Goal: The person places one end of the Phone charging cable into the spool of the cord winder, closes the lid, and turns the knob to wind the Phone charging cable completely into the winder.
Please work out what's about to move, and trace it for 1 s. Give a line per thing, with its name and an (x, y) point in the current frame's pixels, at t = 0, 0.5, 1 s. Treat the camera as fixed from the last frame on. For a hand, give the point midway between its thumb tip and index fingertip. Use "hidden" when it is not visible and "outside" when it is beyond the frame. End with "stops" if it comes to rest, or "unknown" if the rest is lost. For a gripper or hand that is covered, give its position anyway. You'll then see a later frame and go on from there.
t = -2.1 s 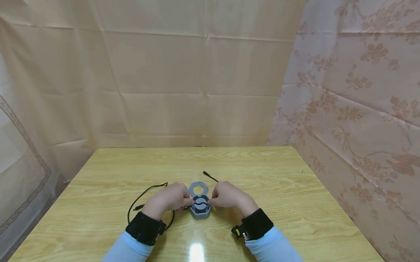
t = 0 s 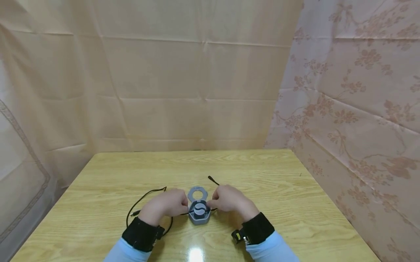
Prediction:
left hand: (185, 212) (189, 195) (190, 174)
right hand: (213, 206) (211, 197) (211, 196)

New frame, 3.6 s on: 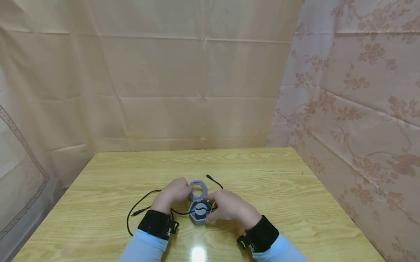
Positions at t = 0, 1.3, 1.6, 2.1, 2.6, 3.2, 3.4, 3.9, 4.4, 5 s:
left hand: (191, 192) (194, 186) (195, 190) (198, 197) (201, 205) (201, 206) (202, 208) (201, 213) (201, 214) (201, 203)

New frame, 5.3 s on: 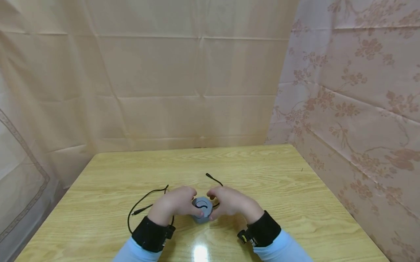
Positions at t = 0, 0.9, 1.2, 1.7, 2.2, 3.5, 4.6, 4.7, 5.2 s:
gray hexagonal cord winder: (203, 209) (203, 209) (204, 209) (204, 209) (202, 209) (204, 210) (198, 192) (197, 189) (194, 179)
left hand: (201, 207) (202, 213) (201, 213) (200, 215) (205, 201) (205, 216) (201, 192) (200, 189) (199, 179)
right hand: (208, 207) (208, 213) (208, 213) (208, 212) (210, 200) (212, 207) (213, 183) (213, 179) (214, 174)

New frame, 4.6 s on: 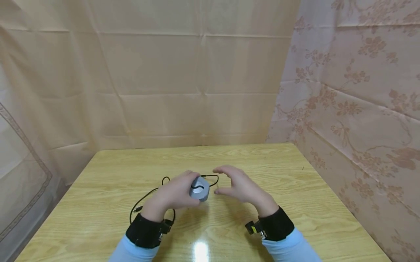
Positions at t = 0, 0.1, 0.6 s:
gray hexagonal cord winder: (199, 189) (199, 186) (195, 177)
left hand: (202, 190) (201, 187) (200, 177)
right hand: (214, 181) (215, 177) (215, 172)

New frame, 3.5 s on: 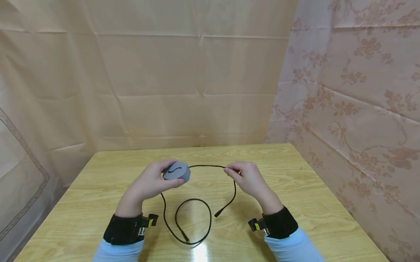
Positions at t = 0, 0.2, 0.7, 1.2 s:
gray hexagonal cord winder: (177, 172) (177, 172) (180, 172) (186, 174)
black phone charging cable: (195, 199) (195, 188) (195, 187) (202, 189)
left hand: (184, 173) (184, 171) (188, 172) (194, 175)
right hand: (225, 171) (225, 171) (224, 174) (226, 162)

